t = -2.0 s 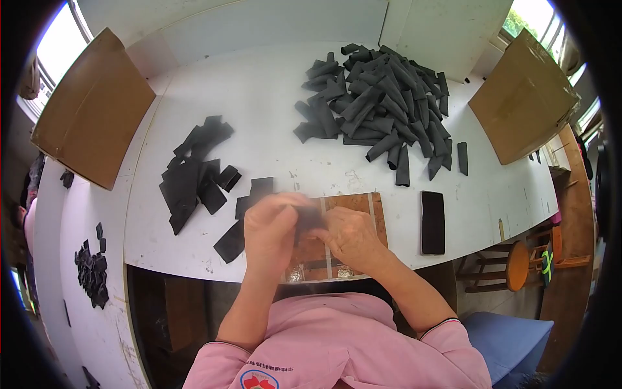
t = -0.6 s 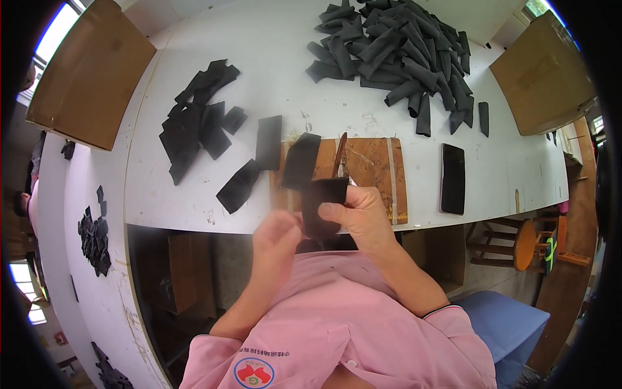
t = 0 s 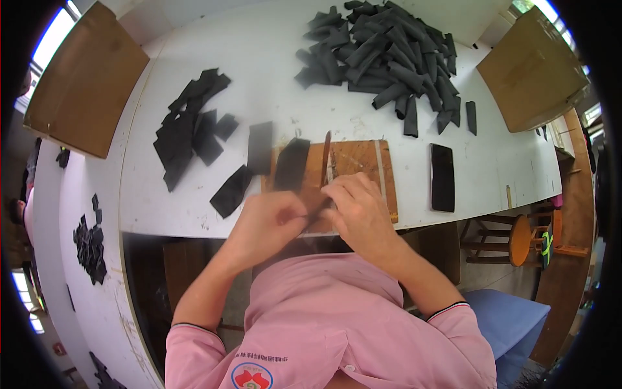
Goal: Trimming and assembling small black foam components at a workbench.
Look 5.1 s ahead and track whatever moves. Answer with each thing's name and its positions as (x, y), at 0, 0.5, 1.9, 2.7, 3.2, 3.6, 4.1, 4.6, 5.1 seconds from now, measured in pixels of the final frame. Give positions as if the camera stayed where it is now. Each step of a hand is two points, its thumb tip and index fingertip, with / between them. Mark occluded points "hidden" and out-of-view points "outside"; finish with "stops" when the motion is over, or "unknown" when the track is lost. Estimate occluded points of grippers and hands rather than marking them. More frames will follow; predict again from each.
black foam sleeve: (314, 214) (307, 202) (317, 205) (319, 151) (304, 143) (310, 158) (313, 160) (324, 156) (311, 165)
left hand: (299, 221)/(299, 220) (290, 204)/(290, 200) (320, 207)/(317, 193) (293, 140)/(305, 128) (288, 151)/(305, 131) (303, 164)/(301, 131) (310, 165)/(311, 148) (336, 155)/(337, 144) (277, 139)/(290, 138)
right hand: (321, 214)/(331, 193) (306, 207)/(314, 199) (322, 203)/(329, 202) (331, 136)/(335, 158) (324, 136)/(326, 155) (321, 155)/(327, 172) (326, 175)/(333, 172) (323, 176)/(332, 175) (320, 179)/(339, 179)

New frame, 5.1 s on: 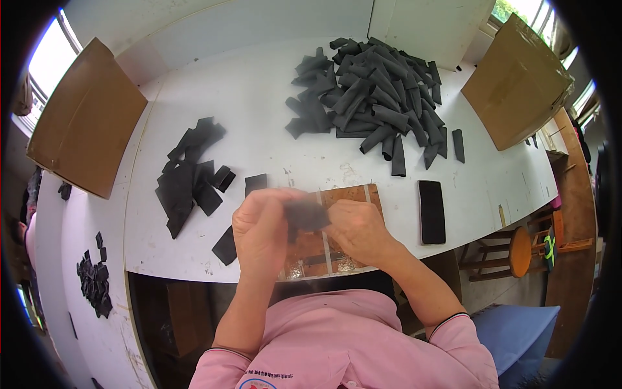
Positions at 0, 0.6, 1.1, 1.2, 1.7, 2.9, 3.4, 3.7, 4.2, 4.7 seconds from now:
black foam sleeve: (306, 215) (365, 106) stops
black foam sleeve: (256, 185) (255, 182) (293, 247) (296, 250) (305, 245) (290, 258) (292, 261) (302, 291) (314, 248) (303, 200)
left hand: (273, 201)/(284, 199) (257, 188)/(249, 187) (279, 221)/(293, 224) (290, 228)/(302, 231) (263, 264)/(279, 254) (285, 257)/(279, 250) (281, 260)/(280, 243) (296, 308)/(312, 266) (295, 231)/(287, 224) (281, 195)/(292, 180)
right hand: (315, 229)/(332, 227) (343, 204)/(340, 216) (294, 267)/(299, 239) (304, 261)/(299, 246) (329, 253)/(324, 242) (301, 258)/(296, 250) (297, 259)/(302, 264) (309, 264)/(310, 271) (326, 233)/(333, 234) (315, 184)/(320, 207)

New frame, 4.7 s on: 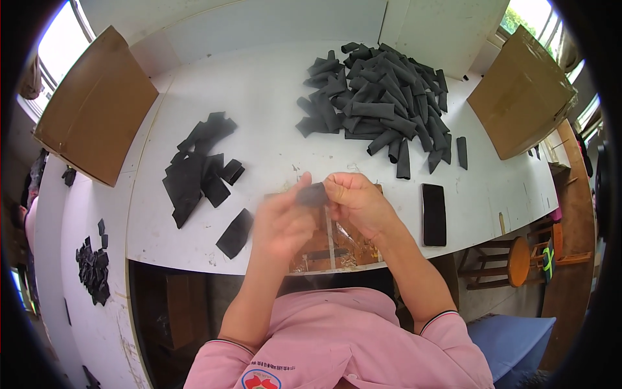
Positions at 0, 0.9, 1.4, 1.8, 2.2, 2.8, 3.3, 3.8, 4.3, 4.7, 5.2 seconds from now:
black foam sleeve: (312, 194) (317, 202) (332, 203) (320, 198) (323, 198) (334, 206) (308, 203) (305, 184) (332, 170) (352, 159) (352, 159)
black foam sleeve: (296, 204) (296, 204) (296, 204) (296, 204) (296, 204) (296, 204) (296, 204) (296, 204) (289, 207) (329, 261) (329, 275)
left hand: (291, 190)/(303, 176) (303, 198)/(306, 181) (314, 205)/(322, 193) (315, 204)/(317, 196) (325, 211)/(326, 203) (343, 211)/(339, 207) (268, 194)/(282, 187) (285, 192)/(281, 183) (276, 197)/(276, 198) (314, 271)/(313, 265) (317, 256)/(319, 252)
right hand: (325, 180)/(328, 202) (320, 187)/(322, 205) (333, 197)/(335, 200) (324, 217)/(336, 212) (324, 216)/(333, 212) (326, 220)/(330, 216) (318, 222)/(335, 219) (320, 207)/(334, 214) (325, 247)/(329, 248) (322, 266)/(322, 241) (334, 272)/(336, 268)

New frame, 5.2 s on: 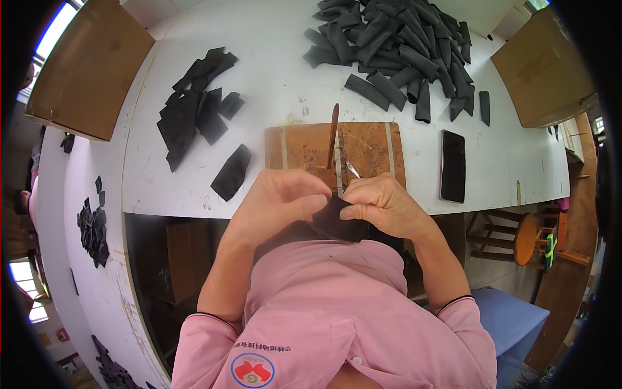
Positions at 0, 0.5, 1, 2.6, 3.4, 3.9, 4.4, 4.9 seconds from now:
black foam sleeve: (337, 218) (327, 193) (328, 161) (322, 77) (336, 112) (342, 107) (333, 111) (347, 118)
left hand: (323, 195)/(325, 190) (319, 206)/(319, 204) (299, 184)/(302, 181) (294, 103)/(308, 95) (306, 132)/(307, 120) (328, 132)/(327, 125) (313, 136)/(316, 130) (360, 147)/(355, 143)
right hand: (342, 216)/(345, 211) (332, 192)/(337, 179) (323, 192)/(323, 184) (339, 93)/(341, 117) (328, 152)/(346, 131) (327, 158)/(344, 141) (330, 158)/(345, 159) (336, 161)/(338, 151)

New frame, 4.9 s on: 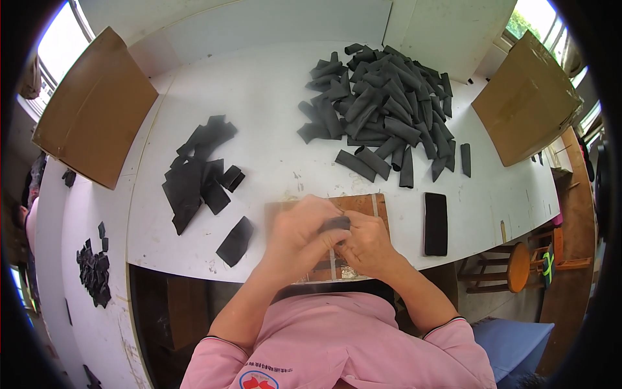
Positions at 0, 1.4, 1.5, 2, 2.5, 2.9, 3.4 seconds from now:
black foam sleeve: (334, 225) (316, 223) (334, 198) hidden hidden hidden hidden
black foam sleeve: (234, 241) (234, 241) (234, 241) (278, 243) (309, 261) (309, 257) (293, 256)
left hand: (346, 232)/(342, 228) (296, 215)/(299, 213) (260, 210)/(259, 201) (273, 245)/(264, 240) (283, 259)/(272, 251) (291, 262)/(293, 263) (307, 270)/(304, 269)
right hand: (327, 239)/(328, 230) (320, 238)/(331, 237) (331, 236)/(334, 237) (295, 271)/(303, 258) (309, 261)/(313, 259) (321, 264)/(321, 259) (311, 273)/(316, 265)

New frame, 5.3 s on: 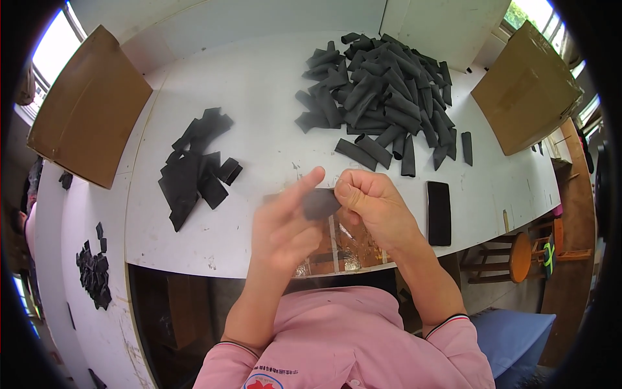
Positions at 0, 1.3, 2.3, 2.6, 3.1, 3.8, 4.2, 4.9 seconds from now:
black foam sleeve: (321, 203) (330, 218) (338, 203) (339, 206) (324, 207) hidden hidden hidden
black foam sleeve: (229, 171) (229, 171) (229, 171) (229, 171) (229, 171) (232, 168) (302, 236) (334, 294)
left hand: (297, 203)/(318, 176) (309, 215)/(307, 196) (347, 220)/(347, 210) (343, 215)/(342, 207) (286, 200)/(297, 202) (242, 177)/(228, 167) (293, 237)/(293, 236) (316, 277)/(318, 274)
right hand: (338, 185)/(341, 204) (324, 200)/(326, 214) (327, 224)/(331, 222) (328, 227)/(331, 222) (322, 231)/(338, 228) (393, 125)/(372, 147) (333, 266)/(341, 250) (332, 286)/(336, 279)

